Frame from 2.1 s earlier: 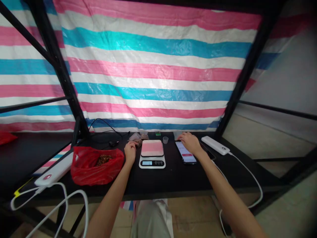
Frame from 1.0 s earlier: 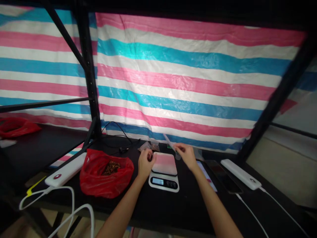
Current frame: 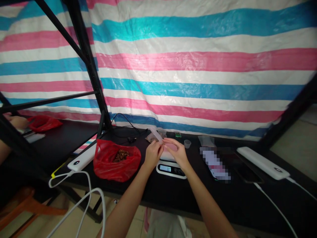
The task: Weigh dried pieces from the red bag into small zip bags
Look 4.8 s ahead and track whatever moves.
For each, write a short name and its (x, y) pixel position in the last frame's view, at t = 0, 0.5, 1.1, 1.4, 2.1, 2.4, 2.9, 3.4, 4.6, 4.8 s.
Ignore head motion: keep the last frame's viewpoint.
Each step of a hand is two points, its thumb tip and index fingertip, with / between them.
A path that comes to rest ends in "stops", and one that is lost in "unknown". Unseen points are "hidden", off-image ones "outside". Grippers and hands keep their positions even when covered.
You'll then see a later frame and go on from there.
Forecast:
small clear zip bag: (157, 136) (156, 140) (159, 138) (157, 140) (156, 140) (160, 135) (159, 142) (161, 137) (159, 139) (161, 144)
right hand: (165, 145)/(164, 139) (167, 145)/(166, 146) (168, 145)/(166, 144) (167, 146)/(165, 145) (168, 145)/(165, 144) (173, 141)/(165, 143) (166, 146)/(164, 144) stops

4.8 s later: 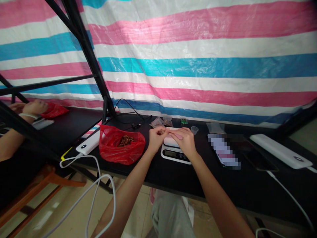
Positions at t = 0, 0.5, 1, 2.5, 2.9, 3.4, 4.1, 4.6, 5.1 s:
small clear zip bag: (166, 130) (169, 129) (170, 130) (168, 118) (177, 122) (180, 120) (167, 120) (168, 125) (167, 122)
left hand: (170, 129)/(168, 134) (171, 130)/(170, 134) (171, 130)/(170, 132) (171, 129)/(171, 130) (177, 134)/(175, 135) (176, 133)/(176, 134) (171, 134)/(173, 131) (166, 132)/(167, 132) (169, 133)/(169, 132)
right hand: (170, 133)/(168, 132) (173, 131)/(171, 131) (173, 133)/(171, 130) (180, 126)/(178, 117) (175, 129)/(175, 126) (177, 127)/(176, 124) (172, 130)/(170, 128) (176, 130)/(174, 130) (177, 130)/(174, 128)

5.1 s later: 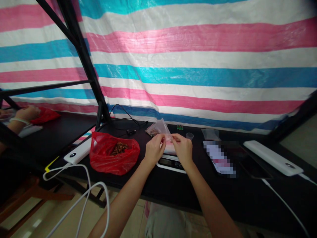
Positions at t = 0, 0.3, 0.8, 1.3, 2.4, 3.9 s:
small clear zip bag: (163, 129) (169, 141) (168, 141) (170, 142) (172, 145) (172, 145)
small clear plastic cup: (190, 136) (190, 136) (190, 136) (190, 136) (163, 128) (118, 157)
red plastic bag of dried pieces: (114, 154) (114, 154) (114, 154) (114, 154) (114, 154) (112, 160)
left hand: (164, 141)/(165, 139) (168, 147)/(174, 138) (172, 148)/(170, 132) (170, 146)/(167, 134) (118, 140)/(119, 128) (110, 140)/(115, 144)
right hand: (172, 137)/(170, 136) (173, 138)/(169, 136) (171, 137)/(171, 132) (169, 139)/(169, 138) (164, 130)/(167, 122) (123, 162)/(118, 154)

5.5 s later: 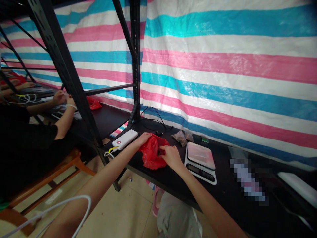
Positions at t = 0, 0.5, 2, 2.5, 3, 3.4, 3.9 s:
small clear zip bag: (200, 155) (200, 155) (199, 145) (205, 155) (200, 155) stops
small clear plastic cup: (160, 152) (173, 144) (208, 140) (216, 139) (155, 145) (159, 149) (165, 152)
red plastic bag of dried pieces: (154, 152) (152, 152) (149, 151) (149, 151) (149, 155) (151, 157) (155, 159)
left hand: (153, 135)/(156, 139) (150, 132)/(151, 129) (206, 149)/(204, 136) (212, 159)/(210, 142) (149, 143)/(151, 136) (144, 148)/(150, 139) (156, 148)/(153, 143)
right hand: (160, 155)/(158, 149) (172, 149)/(172, 141) (213, 143)/(203, 135) (219, 143)/(213, 136) (156, 147)/(154, 141) (160, 152)/(158, 143) (169, 152)/(163, 149)

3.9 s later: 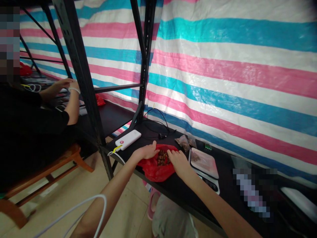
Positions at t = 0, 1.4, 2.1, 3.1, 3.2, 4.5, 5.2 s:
small clear zip bag: (203, 162) (203, 162) (203, 162) (203, 162) (203, 162) (211, 161) (208, 162)
small clear plastic cup: (169, 156) (165, 159) (166, 154) (231, 166) (228, 166) (223, 154) (230, 156)
red plastic bag of dried pieces: (159, 163) (157, 162) (155, 159) (153, 157) (149, 157) stops
left hand: (160, 151)/(156, 146) (152, 143)/(152, 145) (155, 142)/(154, 138) (164, 137)/(171, 138) (172, 138)/(176, 136) (218, 161)/(218, 155) (217, 171)/(216, 157)
right hand: (172, 157)/(167, 153) (168, 163)/(162, 158) (166, 157)/(167, 150) (233, 169)/(231, 161) (229, 169)/(228, 162) (226, 157)/(218, 149) (234, 160)/(227, 150)

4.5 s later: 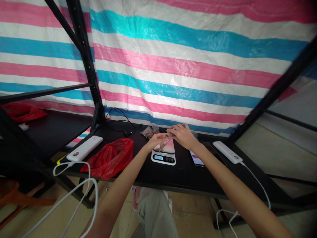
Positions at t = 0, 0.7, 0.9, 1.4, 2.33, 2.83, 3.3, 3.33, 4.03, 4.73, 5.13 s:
small clear plastic cup: (170, 133) (173, 133) (170, 134) (117, 146) (129, 156) (128, 158) (125, 159) (125, 158) (127, 156) (147, 142) (181, 140)
red plastic bag of dried pieces: (110, 159) (110, 159) (110, 159) (110, 159) (119, 163) (118, 162) (118, 158) (118, 158) (118, 153) (113, 154) (113, 154)
left hand: (168, 140)/(169, 135) (172, 148)/(171, 137) (161, 142)/(162, 132) (130, 168)/(135, 161) (110, 169)/(104, 166) (116, 174)/(115, 172) unknown
right hand: (172, 135)/(167, 131) (176, 135)/(171, 130) (172, 138)/(169, 132) (117, 150)/(115, 144) (132, 156)/(128, 155) (130, 161)/(125, 160) (129, 162)/(122, 157) (129, 162)/(122, 156) (126, 161)/(125, 153) (146, 144)/(146, 139) (181, 142)/(181, 137)

